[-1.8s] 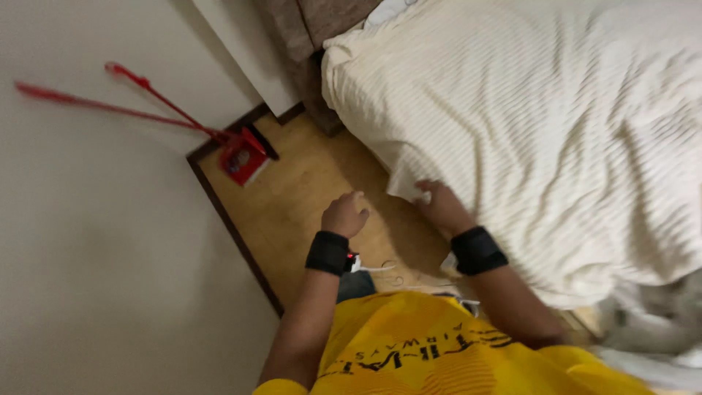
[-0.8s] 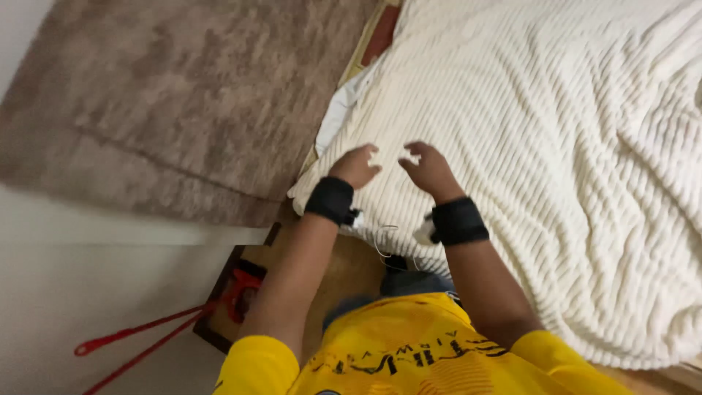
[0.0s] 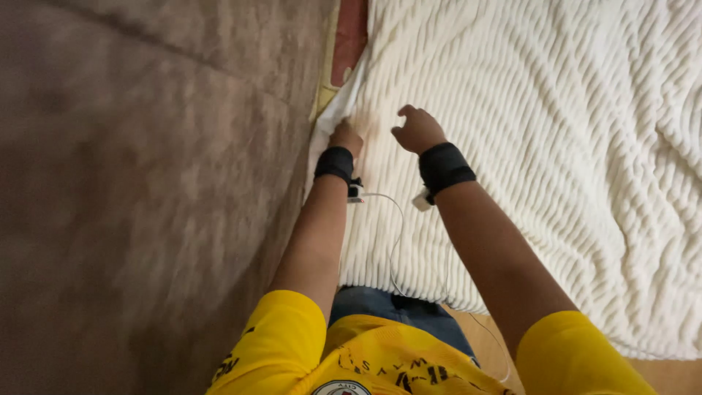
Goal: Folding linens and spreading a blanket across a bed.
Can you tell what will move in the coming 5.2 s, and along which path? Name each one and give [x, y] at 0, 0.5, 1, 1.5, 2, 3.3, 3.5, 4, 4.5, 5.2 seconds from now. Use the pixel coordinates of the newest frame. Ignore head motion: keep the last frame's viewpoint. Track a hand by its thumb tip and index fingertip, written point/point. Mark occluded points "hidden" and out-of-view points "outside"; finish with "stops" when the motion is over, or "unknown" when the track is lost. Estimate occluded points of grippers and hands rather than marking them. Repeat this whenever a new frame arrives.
cream ribbed blanket: [537, 143] [519, 139] [515, 149] [498, 143] [477, 154] [489, 154] [510, 154] stops
left hand: [354, 133]/[345, 118] [356, 129]/[346, 104] [371, 129]/[368, 112] [326, 108]/[314, 101] [347, 167]/[338, 166] [317, 259]/[296, 248] [328, 268]/[301, 254] [357, 308]/[347, 286] [421, 360]/[419, 326] outside/[581, 387]
right hand: [394, 130]/[403, 112] [355, 114]/[354, 92] [393, 115]/[401, 108] [371, 125]/[389, 91] [321, 150]/[330, 151] [313, 208]/[304, 181] [318, 227]/[311, 206] [411, 289]/[413, 269] outside/[512, 377] outside

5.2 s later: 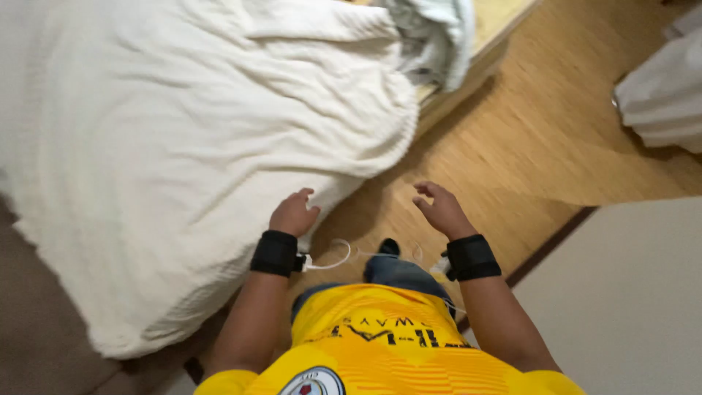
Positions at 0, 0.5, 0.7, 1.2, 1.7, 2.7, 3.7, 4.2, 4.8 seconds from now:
left hand: [317, 209]/[310, 193] [406, 144]/[397, 130] [414, 104]/[404, 91] [393, 68]/[381, 61] [399, 106]/[383, 109] [492, 69]/[471, 64] outside outside outside
right hand: [414, 197]/[416, 184] [477, 142]/[480, 130] [480, 111]/[483, 100] [442, 44]/[441, 34] [398, 69]/[388, 64] [492, 45]/[481, 41] outside outside outside

